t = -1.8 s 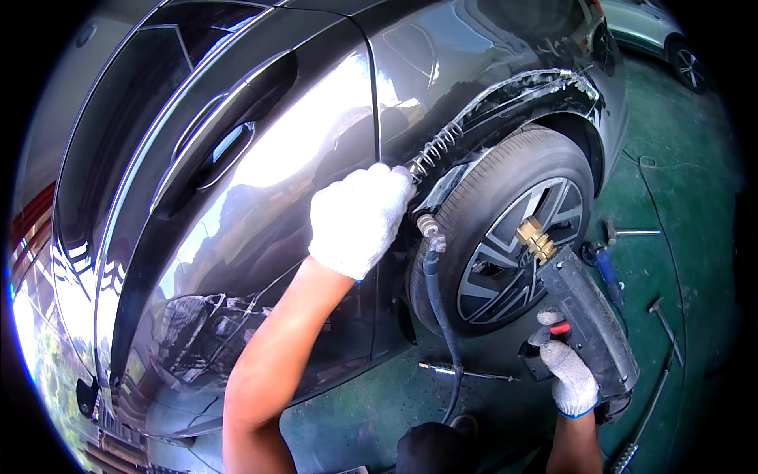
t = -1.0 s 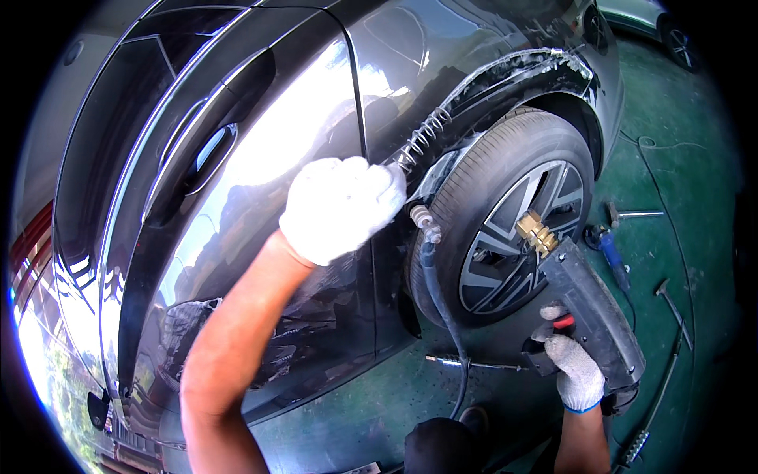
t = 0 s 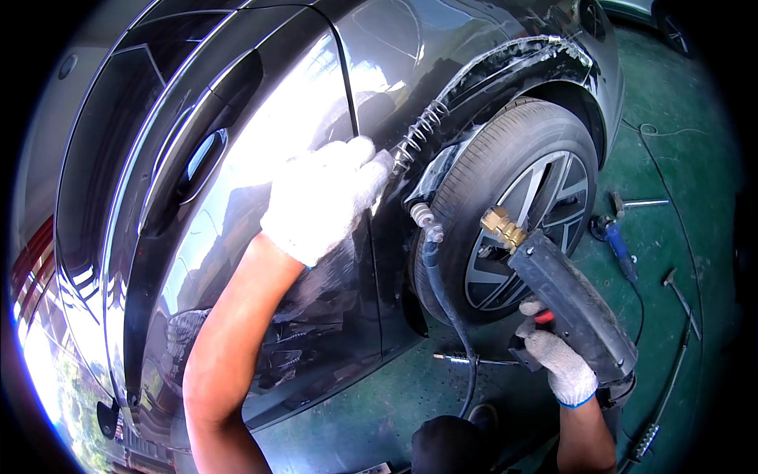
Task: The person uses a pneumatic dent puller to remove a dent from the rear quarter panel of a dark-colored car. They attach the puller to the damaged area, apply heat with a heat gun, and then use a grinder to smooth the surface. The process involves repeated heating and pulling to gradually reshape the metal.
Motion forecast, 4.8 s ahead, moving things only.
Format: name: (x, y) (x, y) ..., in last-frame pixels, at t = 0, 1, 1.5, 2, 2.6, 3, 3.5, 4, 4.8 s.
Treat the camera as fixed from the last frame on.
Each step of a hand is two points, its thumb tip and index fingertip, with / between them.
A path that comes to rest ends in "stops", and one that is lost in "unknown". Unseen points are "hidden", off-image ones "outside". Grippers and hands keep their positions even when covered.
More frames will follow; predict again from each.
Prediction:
dark spot welding gun with brass tip: (571, 301) (500, 270) (499, 265) (495, 268) (497, 270) (496, 270) (496, 273) (586, 279) (635, 362)
left hand: (371, 181)/(380, 162) (372, 180)/(383, 162) (376, 181)/(381, 160) (367, 185)/(381, 163) (365, 185)/(383, 166) (370, 184)/(385, 163) (372, 185)/(388, 164) (374, 242)/(373, 223) (479, 427)/(481, 422)
right hand: (531, 341)/(535, 302) (471, 302)/(477, 236) (465, 289)/(474, 230) (464, 286)/(471, 235) (462, 293)/(470, 238) (466, 293)/(471, 237) (464, 295)/(470, 240) (528, 316)/(551, 258) (665, 349)/(658, 297)

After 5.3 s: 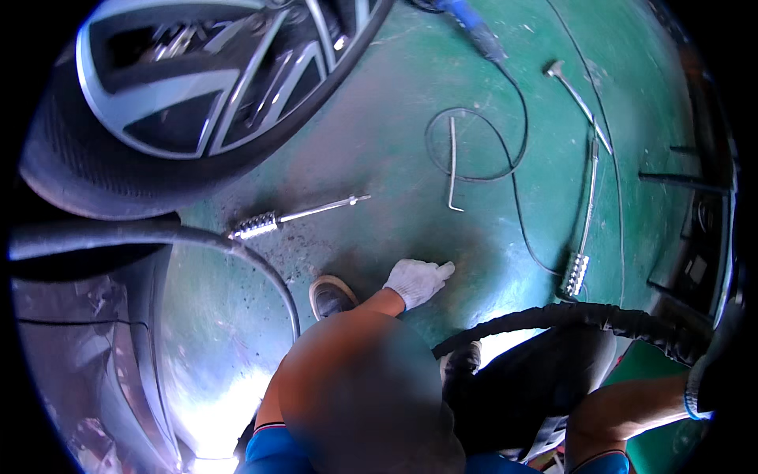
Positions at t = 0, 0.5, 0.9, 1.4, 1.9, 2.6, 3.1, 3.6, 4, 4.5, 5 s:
dark spot welding gun with brass tip: (714, 329) (719, 349) hidden hidden hidden hidden hidden hidden hidden hidden hidden

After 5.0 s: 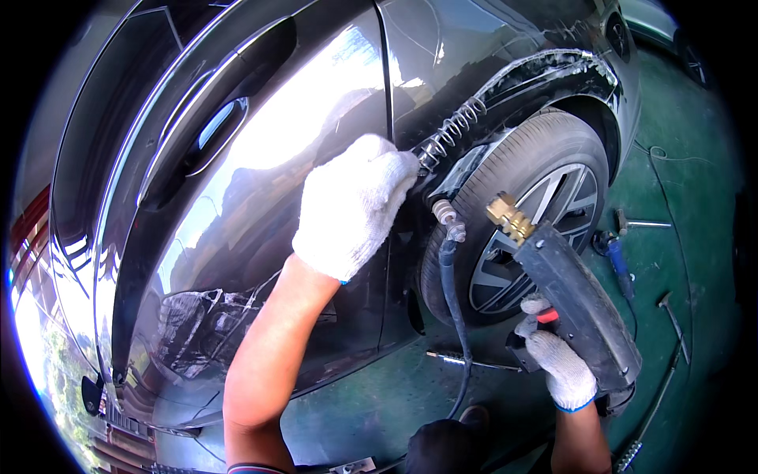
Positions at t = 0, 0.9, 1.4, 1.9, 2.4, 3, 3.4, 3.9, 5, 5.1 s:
dark spot welding gun with brass tip: (578, 302) (516, 281) (509, 289) (516, 292) (543, 307) (520, 293) (511, 285) (509, 289) (594, 306) (592, 308)
left hand: (402, 182)/(408, 167) (403, 183)/(413, 167) (400, 187)/(412, 171) (398, 185)/(406, 169) (395, 189)/(407, 171) (399, 186)/(411, 170) (397, 186)/(411, 169) (399, 190)/(416, 169) (416, 393)/(421, 385) (413, 387)/(415, 376)
right hand: (535, 340)/(538, 295) (479, 306)/(491, 250) (480, 305)/(488, 255) (480, 309)/(495, 259) (497, 339)/(521, 287) (486, 317)/(500, 268) (477, 305)/(492, 250) (478, 307)/(491, 258) (549, 341)/(562, 296) (545, 343)/(556, 300)

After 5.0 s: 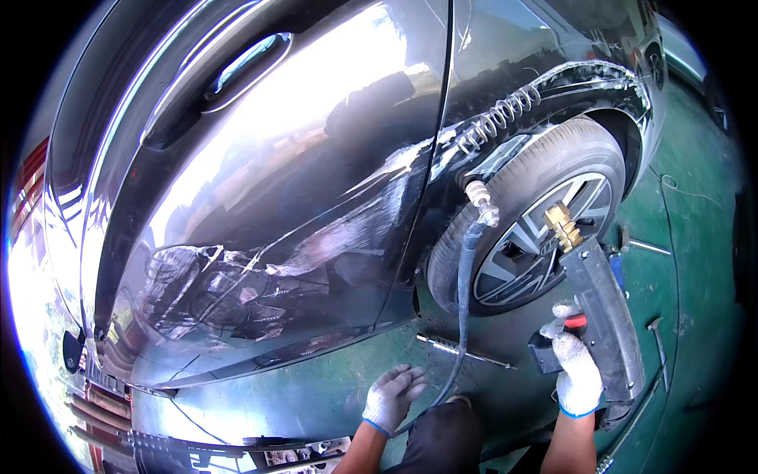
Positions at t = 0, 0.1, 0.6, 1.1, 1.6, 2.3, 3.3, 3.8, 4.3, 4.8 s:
dark spot welding gun with brass tip: (602, 314) (600, 315) (588, 323) (574, 331) (555, 323) (525, 284) (578, 333) (591, 330) (602, 337) (603, 341)
left hand: (406, 376)/(411, 369) (406, 370)/(408, 359) (395, 334)/(392, 321) (418, 180)/(421, 166) (431, 167)/(441, 154) (428, 167)/(445, 152) (378, 257)/(380, 246) (400, 372)/(405, 367) (424, 170)/(426, 141) (444, 167)/(436, 152)
right hand: (555, 342)/(572, 299) (551, 343)/(567, 302) (567, 343)/(559, 309) (520, 359)/(541, 316) (515, 345)/(535, 303) (495, 293)/(511, 258) (534, 355)/(557, 321) (540, 359)/(566, 314) (563, 356)/(579, 319) (564, 362)/(577, 323)

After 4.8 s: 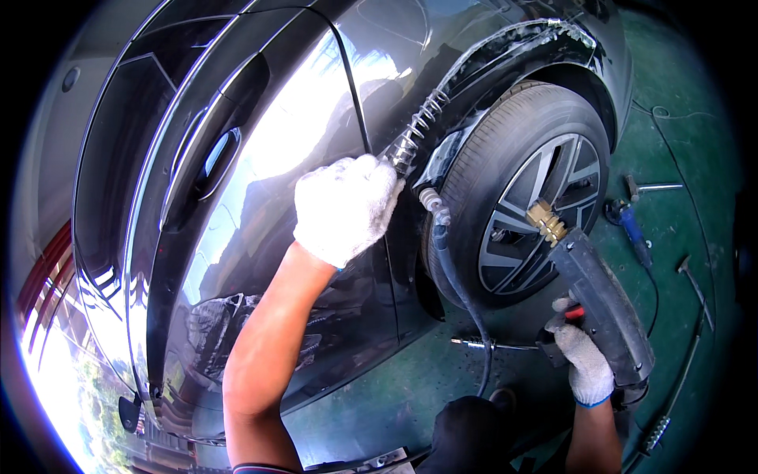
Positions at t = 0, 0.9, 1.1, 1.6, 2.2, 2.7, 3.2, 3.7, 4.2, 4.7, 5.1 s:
dark spot welding gun with brass tip: (602, 302) (604, 303) (605, 304) (601, 300) (606, 296) (605, 298) (603, 295) (611, 278) (604, 330) (555, 347) (555, 347)
left hand: (395, 186)/(383, 176) (390, 188)/(377, 180) (380, 197)/(389, 181) (386, 195)/(388, 185) (420, 249)/(424, 237) (421, 289)/(421, 280) (424, 286)/(422, 274) (446, 346)/(449, 334) (515, 414)/(531, 392) (471, 406)/(475, 402) (442, 400)/(443, 399)
right hand: (561, 333)/(572, 291) (559, 333)/(576, 291) (561, 334)/(579, 289) (565, 328)/(574, 293) (576, 322)/(581, 292) (577, 327)/(580, 296) (581, 326)/(582, 296) (607, 289)/(594, 277) (611, 327)/(610, 331) (636, 285)/(646, 273) (627, 268)/(635, 260)

